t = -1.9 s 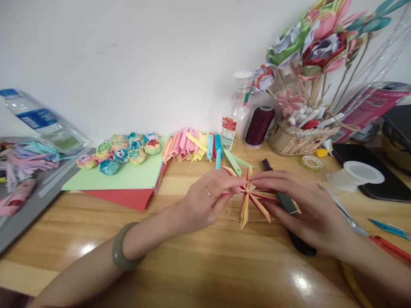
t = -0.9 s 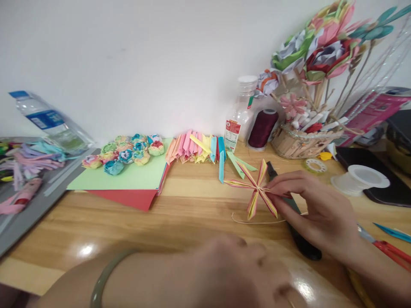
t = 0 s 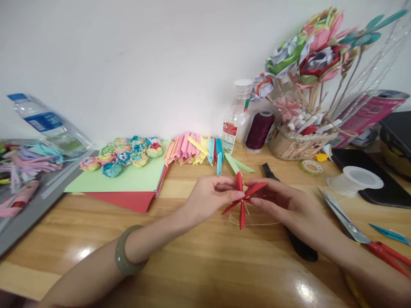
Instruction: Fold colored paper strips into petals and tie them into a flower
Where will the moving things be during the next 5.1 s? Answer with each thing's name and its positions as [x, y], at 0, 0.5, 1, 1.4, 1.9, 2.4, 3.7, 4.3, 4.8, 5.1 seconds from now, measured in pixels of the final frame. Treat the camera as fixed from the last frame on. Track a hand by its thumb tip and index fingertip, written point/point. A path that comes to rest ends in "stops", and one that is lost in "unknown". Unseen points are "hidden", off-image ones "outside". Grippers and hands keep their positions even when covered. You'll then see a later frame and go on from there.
red folded paper flower: [243, 198] [246, 197] [253, 200] [252, 200] [259, 210] [251, 199] [255, 208] [252, 212] [250, 218] [251, 223]
left hand: [245, 196]/[245, 187] [247, 202]/[248, 194] [245, 200]/[255, 194] [249, 208]/[257, 213] [248, 206]/[257, 206] [249, 203]/[248, 197] [250, 211]/[250, 206] [256, 217]/[246, 212] [257, 223]/[244, 208] [257, 220]/[247, 207]
right hand: [250, 201]/[241, 190] [251, 200]/[246, 193] [260, 206]/[254, 198] [269, 228]/[257, 222] [265, 214]/[262, 213] [253, 202]/[255, 200] [260, 209]/[263, 213] [254, 217]/[263, 216] [250, 210]/[254, 210] [252, 216]/[252, 211]

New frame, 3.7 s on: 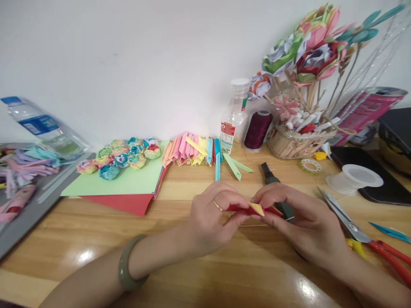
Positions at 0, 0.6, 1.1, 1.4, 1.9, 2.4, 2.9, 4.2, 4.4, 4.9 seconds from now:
red folded paper flower: [254, 210] [251, 214] [249, 220] [249, 225] [248, 222] [247, 218] [246, 220] [244, 214] [247, 215] [244, 212]
left hand: [248, 212]/[249, 208] [254, 219]/[245, 214] [256, 225]/[243, 209] [256, 222]/[246, 209] [251, 215]/[243, 203] [250, 211]/[240, 201] [249, 213]/[240, 204] [242, 210]/[242, 208] [246, 212]/[241, 210] [242, 208]/[242, 208]
right hand: [259, 211]/[262, 215] [253, 219]/[261, 217] [248, 212]/[253, 211] [251, 217]/[250, 213] [249, 216]/[250, 212] [245, 210]/[248, 208] [245, 210]/[248, 210] [252, 209]/[245, 204] [254, 208]/[247, 204] [247, 209]/[243, 208]

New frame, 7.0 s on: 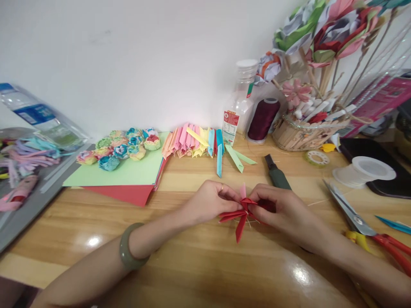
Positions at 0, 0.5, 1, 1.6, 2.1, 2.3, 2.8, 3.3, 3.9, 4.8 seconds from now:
red folded paper flower: [244, 210] [244, 209] [244, 210] [245, 194] [244, 195] [243, 195] [243, 195] [246, 200] [243, 196] [252, 202]
left hand: [244, 208]/[243, 205] [244, 208]/[243, 205] [244, 210]/[239, 209] [238, 192]/[239, 191] [238, 192]/[241, 194] [235, 190]/[238, 194] [235, 190]/[238, 194] [240, 200]/[247, 202] [236, 187]/[230, 186] [251, 207]/[259, 193]
right hand: [250, 205]/[250, 215] [251, 205]/[254, 216] [250, 207]/[253, 216] [256, 200]/[245, 185] [249, 195]/[243, 191] [248, 195]/[242, 191] [248, 199]/[243, 192] [249, 202]/[244, 201] [269, 176]/[259, 177] [260, 202]/[255, 193]

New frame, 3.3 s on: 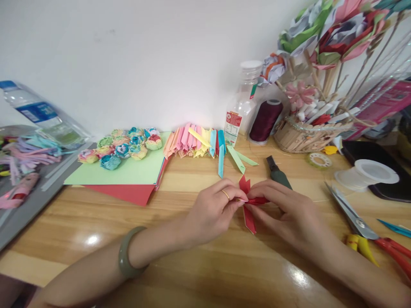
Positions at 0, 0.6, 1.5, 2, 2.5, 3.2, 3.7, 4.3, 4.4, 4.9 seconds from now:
red folded paper flower: [249, 202] [245, 197] [255, 204] [257, 201] [256, 200] [252, 199] [249, 207] [251, 215] [248, 216] [253, 227]
left hand: [243, 201]/[250, 204] [239, 189]/[232, 187] [254, 209]/[262, 195] [245, 207]/[268, 197] [240, 211]/[262, 204] [238, 211]/[257, 214] [248, 212]/[249, 210] [259, 216]/[249, 210] [257, 211]/[246, 207] [258, 217]/[247, 209]
right hand: [252, 204]/[246, 203] [272, 178]/[262, 179] [263, 204]/[258, 195] [263, 203]/[259, 196] [265, 204]/[263, 201] [266, 207]/[263, 211] [256, 206]/[253, 212] [255, 209]/[261, 214] [253, 211]/[255, 211] [264, 214]/[254, 213]

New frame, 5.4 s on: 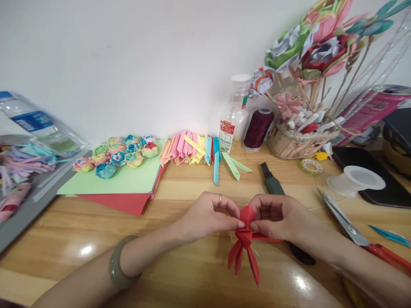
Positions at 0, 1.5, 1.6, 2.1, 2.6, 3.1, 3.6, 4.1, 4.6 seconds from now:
red folded paper flower: [245, 236] [247, 230] [247, 232] [243, 230] [244, 230] [245, 232] [249, 231] [240, 203] [240, 206]
left hand: [247, 229]/[239, 221] [239, 234]/[248, 237] [243, 231]/[245, 230] [246, 223]/[237, 217] [245, 220]/[237, 216] [242, 221]/[237, 221] [236, 208]/[241, 194] [237, 209]/[234, 209] [234, 219]/[243, 225]
right hand: [247, 231]/[247, 223] [261, 233]/[256, 243] [252, 226]/[256, 233] [244, 220]/[245, 220] [245, 219]/[249, 223] [247, 220]/[253, 228] [266, 222]/[253, 228] [264, 211]/[256, 202] [248, 217]/[240, 210]

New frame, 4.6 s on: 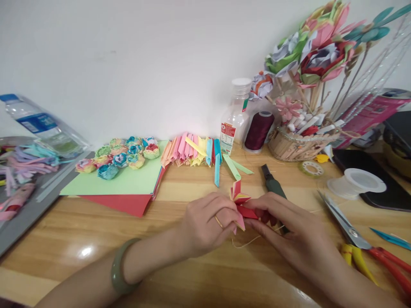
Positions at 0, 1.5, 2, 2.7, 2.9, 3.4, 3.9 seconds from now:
red folded paper flower: [241, 208] [238, 208] [237, 210] [252, 225] [241, 223] [244, 214] [244, 216]
left hand: [235, 221]/[244, 227] [233, 200]/[233, 201] [230, 203]/[238, 205] [243, 216]/[231, 207] [235, 204]/[233, 205] [243, 212]/[244, 204] [240, 213]/[242, 211]
right hand: [249, 219]/[241, 212] [246, 210]/[241, 204] [242, 215]/[239, 212] [252, 203]/[247, 204] [249, 206]/[245, 211] [252, 213]/[243, 203] [254, 217]/[248, 213]

